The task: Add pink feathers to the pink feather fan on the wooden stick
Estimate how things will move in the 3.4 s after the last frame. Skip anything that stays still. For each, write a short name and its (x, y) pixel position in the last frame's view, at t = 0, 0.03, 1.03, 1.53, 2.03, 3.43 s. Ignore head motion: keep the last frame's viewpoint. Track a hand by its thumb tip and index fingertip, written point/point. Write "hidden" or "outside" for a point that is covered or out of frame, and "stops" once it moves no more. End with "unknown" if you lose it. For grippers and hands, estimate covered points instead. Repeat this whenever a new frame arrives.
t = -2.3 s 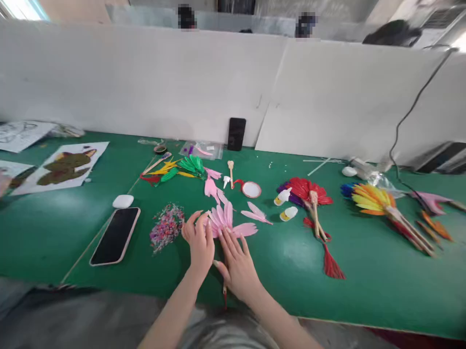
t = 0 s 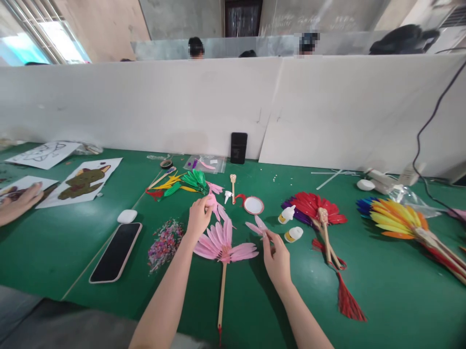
small bunch of pink feathers: (213, 206) (213, 205) (205, 202) (219, 210) (224, 218) (254, 223)
left hand: (211, 206)/(212, 201) (212, 208)/(214, 201) (208, 207)/(207, 207) (222, 220)/(214, 227) (227, 223)/(222, 234) (268, 218)/(257, 242)
right hand: (265, 237)/(262, 232) (265, 236)/(262, 232) (264, 237)/(262, 232) (239, 218)/(237, 208) (231, 209)/(229, 203) (275, 203)/(262, 206)

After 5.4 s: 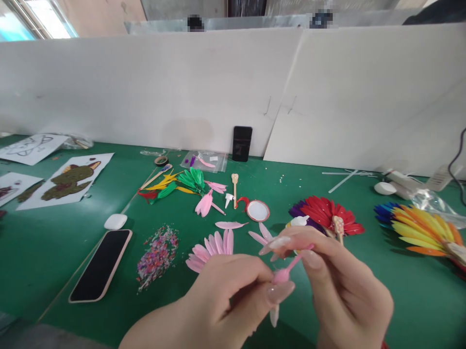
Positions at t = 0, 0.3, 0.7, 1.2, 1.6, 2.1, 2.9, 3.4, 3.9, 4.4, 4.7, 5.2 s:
small bunch of pink feathers: (279, 277) (280, 276) (282, 276) (279, 278) (278, 278) (276, 278) (276, 274) (279, 273) (271, 322) hidden hidden hidden
left hand: (265, 287)/(256, 317) (267, 286)/(259, 313) (278, 286)/(259, 316) (281, 276)/(269, 318) (278, 285)/(264, 323) (281, 272)/(269, 317) (275, 273)/(270, 313) (280, 269)/(271, 309) (263, 329)/(264, 331) unknown
right hand: (304, 247)/(287, 249) (302, 251)/(284, 252) (306, 247)/(286, 253) (325, 251)/(287, 250) (303, 250)/(287, 256) (306, 242)/(288, 250) (296, 242)/(292, 243) (301, 246)/(293, 244) (295, 305)/(292, 332) unknown

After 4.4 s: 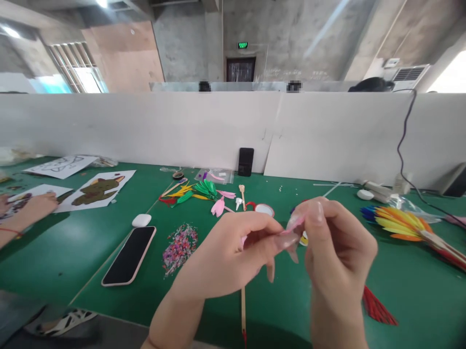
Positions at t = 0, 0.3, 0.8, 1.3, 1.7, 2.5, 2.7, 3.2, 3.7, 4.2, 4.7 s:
small bunch of pink feathers: (285, 234) (286, 230) (287, 223) (290, 220) (290, 221) (283, 213) (285, 215) (289, 220) (292, 221) (291, 219) (295, 233)
left hand: (292, 238)/(290, 260) (286, 235)/(284, 251) (292, 226)/(289, 243) (289, 221)/(290, 241) (290, 223)/(284, 242) (279, 219)/(274, 233) (281, 220)/(279, 236) (278, 224)/(280, 237) (286, 228)/(281, 244) (285, 224)/(282, 236) (291, 241)/(285, 255)
right hand: (309, 211)/(297, 230) (311, 215)/(301, 234) (314, 199)/(312, 226) (307, 213)/(305, 226) (306, 217)/(310, 225) (298, 212)/(293, 206) (294, 211)/(295, 205) (300, 213)/(302, 221) (304, 211)/(301, 213) (304, 210)/(304, 214) (320, 214)/(320, 234)

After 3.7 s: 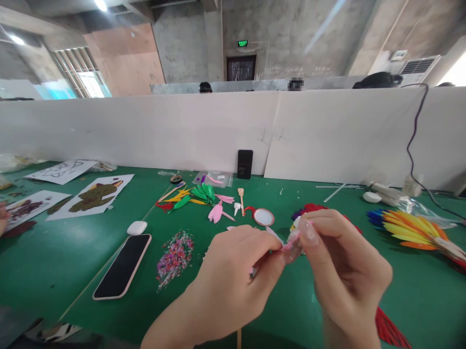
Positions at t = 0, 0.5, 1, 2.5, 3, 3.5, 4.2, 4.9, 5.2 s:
small bunch of pink feathers: (285, 246) (285, 244) (288, 264) (282, 253) (281, 251) (278, 243) stops
left hand: (279, 254)/(274, 271) (278, 248)/(274, 262) (284, 271)/(276, 290) (275, 257)/(266, 278) (276, 255)/(268, 275) (270, 247)/(268, 262) stops
right hand: (299, 234)/(295, 239) (300, 233)/(299, 240) (317, 243)/(316, 270) (292, 239)/(291, 220) (298, 235)/(293, 211) (290, 240)/(292, 215) (289, 239)/(290, 213) (284, 241)/(287, 210) (289, 239)/(290, 213)

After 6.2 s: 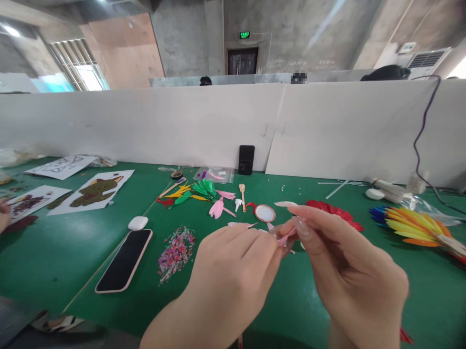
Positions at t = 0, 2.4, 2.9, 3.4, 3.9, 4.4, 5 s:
small bunch of pink feathers: (282, 241) (296, 246) (299, 247) (291, 239) (284, 232) (286, 230) (295, 249)
left hand: (276, 244)/(272, 260) (284, 233)/(293, 270) (291, 231)/(295, 269) (280, 223)/(284, 259) (294, 241)/(286, 246) (280, 230)/(281, 253) (286, 241)/(279, 279)

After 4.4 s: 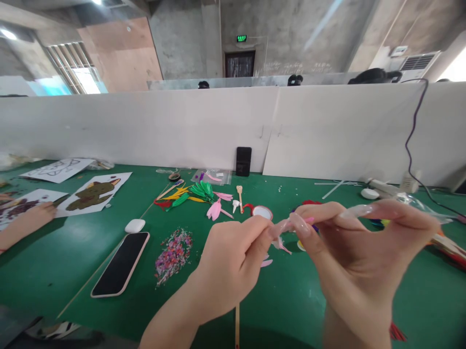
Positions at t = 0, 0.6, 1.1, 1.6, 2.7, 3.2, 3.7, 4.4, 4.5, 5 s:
small bunch of pink feathers: (277, 231) (285, 248) (266, 225) (284, 241) (288, 237) (294, 240) (294, 234) (291, 227) (289, 224) (292, 221)
left hand: (271, 230)/(273, 253) (276, 241)/(270, 278) (260, 225)/(255, 264) (272, 238)/(267, 274) (279, 236)/(278, 278) (283, 240)/(286, 285) (285, 235)/(284, 283) (283, 229)/(283, 269) (281, 227)/(281, 264) (284, 227)/(282, 265)
right hand: (297, 228)/(366, 221) (307, 254)/(352, 236) (346, 259)/(361, 246) (294, 242)/(302, 228) (300, 227)/(308, 217) unknown

